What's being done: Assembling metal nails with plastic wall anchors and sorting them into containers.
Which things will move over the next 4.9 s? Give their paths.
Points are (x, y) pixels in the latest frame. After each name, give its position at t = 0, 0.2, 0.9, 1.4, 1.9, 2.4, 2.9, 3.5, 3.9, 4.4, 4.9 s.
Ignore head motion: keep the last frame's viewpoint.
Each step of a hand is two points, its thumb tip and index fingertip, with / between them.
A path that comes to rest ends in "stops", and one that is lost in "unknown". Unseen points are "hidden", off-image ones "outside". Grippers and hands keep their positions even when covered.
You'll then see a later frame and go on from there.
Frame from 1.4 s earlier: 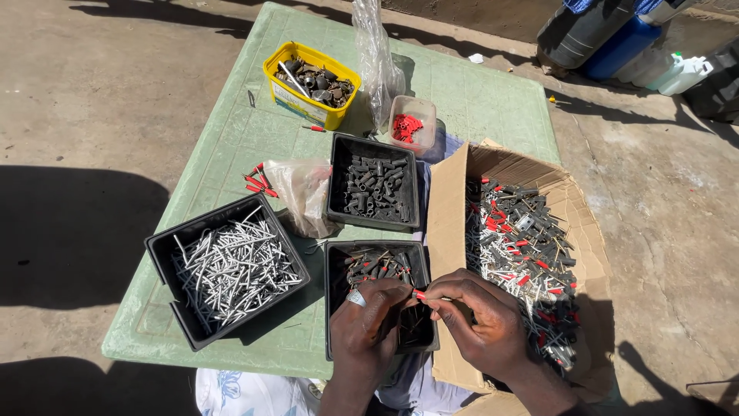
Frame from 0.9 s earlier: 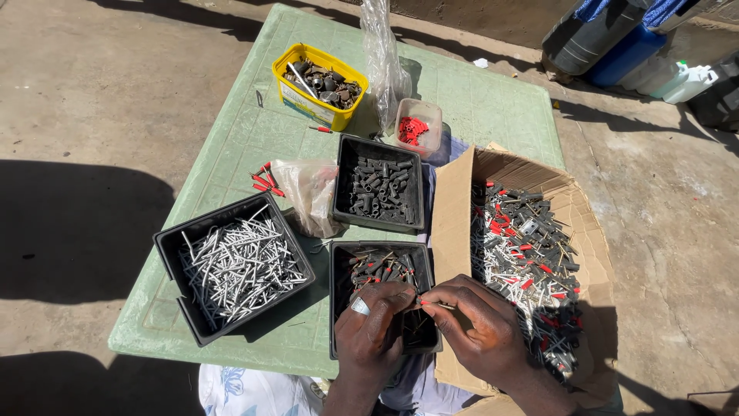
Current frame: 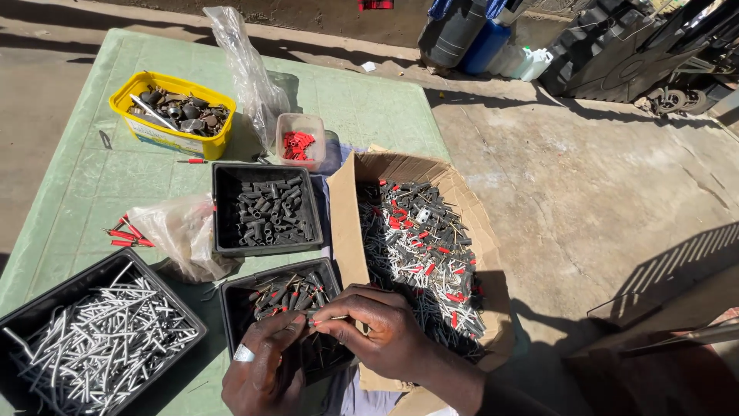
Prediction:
thin nail with red plastic collar: hidden hidden hidden hidden hidden hidden hidden hidden (407, 206) (363, 343) hidden
left hand: (294, 340)/(302, 324) (297, 330)/(300, 325) (291, 340)/(300, 328) (263, 355)/(257, 302) (264, 331)/(252, 331) (288, 320)/(279, 314) (306, 321)/(298, 312) (305, 320)/(297, 309) (303, 320)/(299, 306) (355, 347)/(365, 332) (301, 353)/(305, 311)
right hand: (318, 324)/(314, 319) (324, 318)/(315, 317) (324, 320)/(320, 318) (361, 291)/(357, 279) (454, 281)/(447, 277) (395, 226)/(395, 215) (387, 300)/(381, 283) (398, 206)/(395, 209) (411, 200)/(409, 202) (373, 334)/(367, 335) (403, 242)/(397, 237)

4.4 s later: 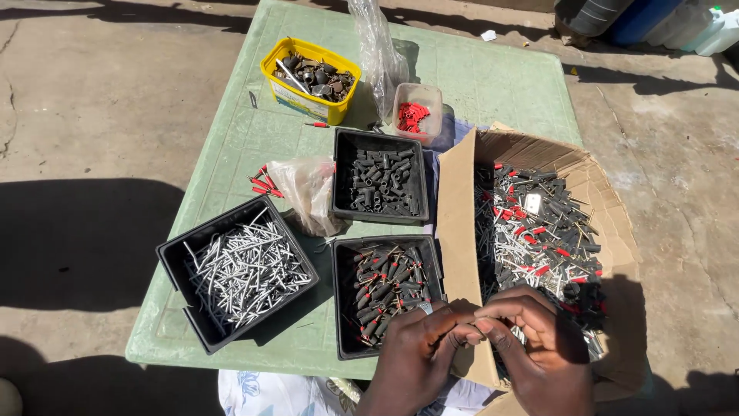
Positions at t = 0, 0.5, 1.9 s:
left hand: (466, 326)/(478, 314) (398, 318)/(409, 279) (406, 291)/(405, 282)
right hand: (487, 318)/(479, 318) (525, 231)/(518, 225) (498, 265)/(491, 245)

